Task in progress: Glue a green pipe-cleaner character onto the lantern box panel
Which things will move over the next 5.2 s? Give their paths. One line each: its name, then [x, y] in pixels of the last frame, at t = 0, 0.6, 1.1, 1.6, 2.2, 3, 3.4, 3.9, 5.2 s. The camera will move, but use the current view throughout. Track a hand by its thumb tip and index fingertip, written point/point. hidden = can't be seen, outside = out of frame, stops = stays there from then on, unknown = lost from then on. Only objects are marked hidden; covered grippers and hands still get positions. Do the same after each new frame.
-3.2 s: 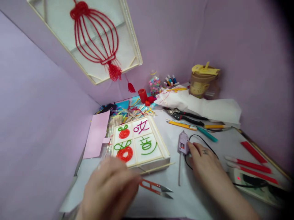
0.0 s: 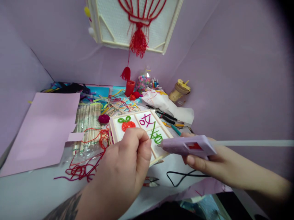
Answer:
lilac hot glue gun: [188, 146] [189, 146] [188, 146] [189, 147] [190, 148] [193, 148] [194, 149] [195, 147] [197, 145]
right hand: [182, 159]/[180, 160] [182, 160]/[182, 160] [182, 158]/[183, 162] [184, 159]/[182, 163] [184, 160]/[184, 164] [187, 161]/[191, 167] [188, 161]/[190, 166] [188, 160]/[186, 163] [191, 158]/[186, 158]

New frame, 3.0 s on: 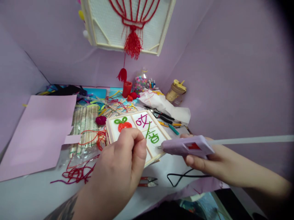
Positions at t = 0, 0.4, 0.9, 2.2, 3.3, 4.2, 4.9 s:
lilac hot glue gun: [188, 147] [188, 147] [190, 146] [191, 143] [191, 139] [190, 138] [192, 140]
right hand: [182, 159]/[186, 166] [183, 159]/[186, 165] [183, 158]/[182, 161] [186, 156]/[182, 157] [186, 149]/[184, 151] [184, 147]/[180, 146] [188, 151]/[186, 152]

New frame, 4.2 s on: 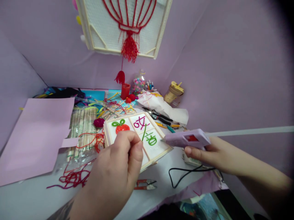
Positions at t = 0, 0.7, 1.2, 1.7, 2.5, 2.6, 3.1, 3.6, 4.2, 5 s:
short green pipe-cleaner strand: [144, 134] [144, 135] [137, 131] [107, 124] [171, 145] [172, 145] [175, 141] [163, 146] stops
lilac hot glue gun: [187, 139] [190, 142] [206, 127] [184, 159] [201, 151] stops
left hand: [137, 144]/[137, 147] [138, 144]/[138, 147] [130, 143]/[129, 146] [101, 145]/[108, 145] [160, 155]/[167, 155] [162, 153]/[167, 155] [170, 149]/[168, 138] [181, 212]/[156, 150] [184, 211]/[157, 147] [186, 206]/[162, 148]
right hand: [182, 149]/[178, 148] [186, 153]/[184, 154] [209, 134]/[189, 142] [183, 164]/[179, 168] [195, 154]/[192, 144] [189, 150]/[185, 137] [182, 136]/[184, 141] [173, 146]/[173, 148] [169, 148]/[170, 151] [169, 145]/[170, 148]

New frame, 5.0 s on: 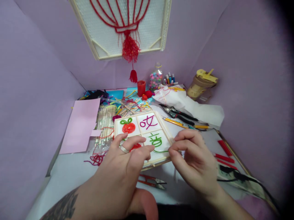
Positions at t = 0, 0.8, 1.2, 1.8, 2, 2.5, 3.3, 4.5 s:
short green pipe-cleaner strand: [161, 152] [161, 151] [163, 151] [164, 150] [165, 149] [166, 149] [168, 148] [165, 146]
left hand: [167, 218]/[156, 152] outside/[160, 154] outside/[164, 158] outside/[165, 158] outside/[167, 157] outside/[165, 156] outside/[165, 156] [176, 210]/[162, 159]
right hand: [172, 149]/[172, 154] [171, 148]/[170, 151] [173, 148]/[172, 152] [173, 147]/[171, 151] [173, 147]/[171, 151] [174, 145]/[171, 150] [183, 150]/[179, 150] [181, 153]/[172, 146]

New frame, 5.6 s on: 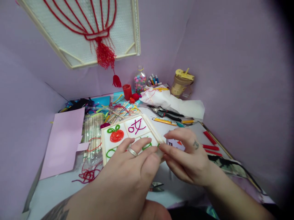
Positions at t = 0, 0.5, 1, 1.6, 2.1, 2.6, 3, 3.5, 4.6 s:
short green pipe-cleaner strand: [158, 146] [157, 148] [157, 148] [157, 148] [157, 148] [152, 155] stops
left hand: outside/[162, 156] outside/[157, 158] outside/[156, 159] outside/[159, 157] outside/[155, 157] [149, 143]/[152, 149] [152, 136]/[157, 147] [153, 138]/[156, 145] [156, 140]/[159, 146]
right hand: [168, 154]/[162, 149] [169, 153]/[163, 148] [166, 151]/[159, 147] [166, 152]/[160, 148] [168, 148]/[159, 146] [187, 150]/[176, 147] [189, 153]/[182, 152] [190, 153]/[184, 152] [170, 154]/[160, 147]

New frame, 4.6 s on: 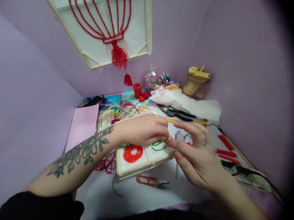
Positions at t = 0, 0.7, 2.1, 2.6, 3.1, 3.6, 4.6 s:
left hand: [163, 137]/[165, 143] [164, 138]/[164, 142] outside [141, 213]/[143, 202] outside [92, 201]/[100, 207] [120, 180]/[113, 162]
right hand: [176, 151]/[167, 143] [180, 163]/[170, 155] [187, 202]/outside outside/[147, 211] outside outside/[173, 215] [173, 156]/[175, 143]

